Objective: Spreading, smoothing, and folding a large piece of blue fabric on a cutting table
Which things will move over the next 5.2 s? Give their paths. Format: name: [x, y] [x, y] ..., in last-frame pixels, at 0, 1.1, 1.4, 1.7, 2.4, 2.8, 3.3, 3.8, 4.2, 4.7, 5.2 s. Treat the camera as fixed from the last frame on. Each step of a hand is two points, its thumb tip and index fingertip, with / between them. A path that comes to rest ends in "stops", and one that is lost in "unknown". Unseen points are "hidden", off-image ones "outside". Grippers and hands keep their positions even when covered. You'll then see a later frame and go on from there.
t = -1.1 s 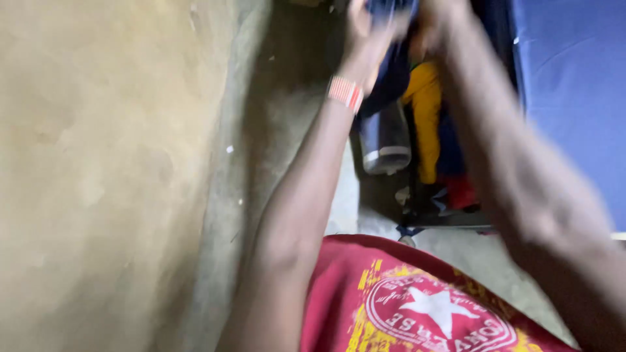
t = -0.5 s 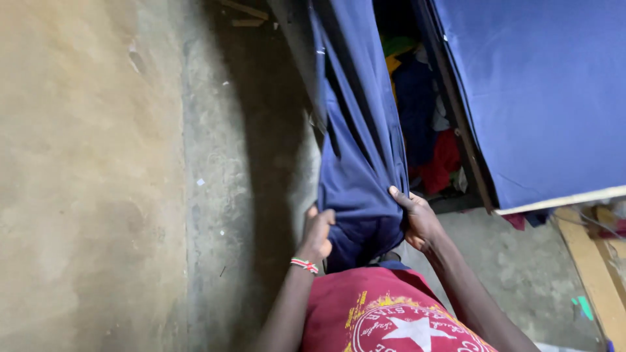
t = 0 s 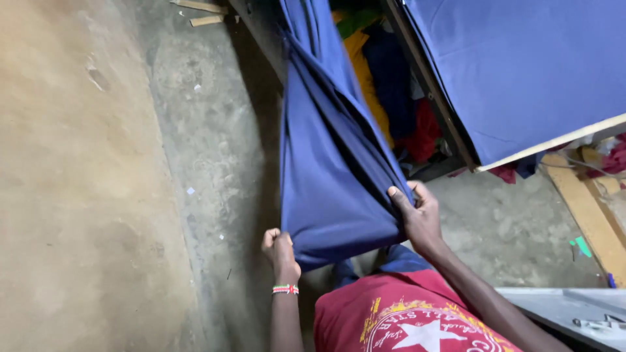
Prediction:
long blue fabric: [331, 152] [386, 131] [373, 139] [368, 151] [349, 165] [371, 164] [363, 163] [385, 187] [352, 184] [341, 199] [341, 197]
left hand: [288, 241]/[284, 237] [366, 195]/[370, 185] [427, 220]/[410, 208] [305, 248]/[284, 262] [417, 200]/[394, 194] [413, 192]/[395, 199] [367, 189]/[354, 187] [377, 270]/[374, 261] [354, 239]/[346, 246] [366, 263]/[367, 294] [370, 264]/[372, 282]
right hand: [393, 188]/[396, 189] [431, 199]/[431, 201] [431, 188]/[434, 209] [490, 169]/[480, 184] [414, 261]/[419, 246] [403, 231]/[403, 235] [421, 270]/[421, 270] [496, 234]/[510, 261] [398, 227]/[405, 242] [375, 248]/[387, 260] [384, 278]/[387, 279]

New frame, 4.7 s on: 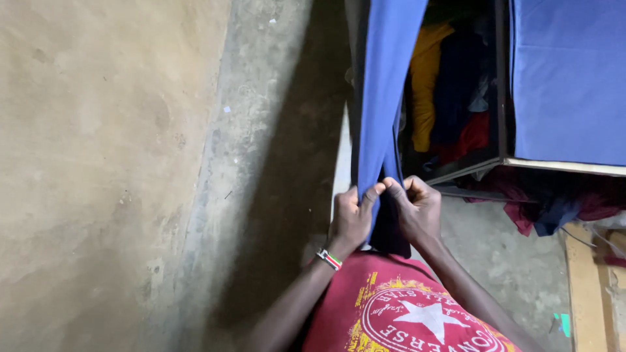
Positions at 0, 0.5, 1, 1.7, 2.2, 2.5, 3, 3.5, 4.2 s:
long blue fabric: [381, 117] [381, 119] [424, 145] [470, 197] [463, 185] [442, 168] [426, 161] [414, 156] [408, 143]
left hand: [378, 182]/[366, 210] [379, 192]/[374, 208] [410, 217]/[412, 226] [461, 263]/[460, 274] [453, 272]/[449, 277] [434, 267]/[426, 274] [413, 260]/[418, 271] [398, 250]/[406, 260] [409, 236]/[403, 252]
right hand: [389, 180]/[395, 196] [386, 208]/[387, 212] [429, 237]/[434, 234] [474, 284]/[470, 284] [454, 287]/[457, 279] [439, 278]/[441, 267] [421, 270]/[426, 269] [413, 269]/[412, 260] [425, 249]/[413, 231]

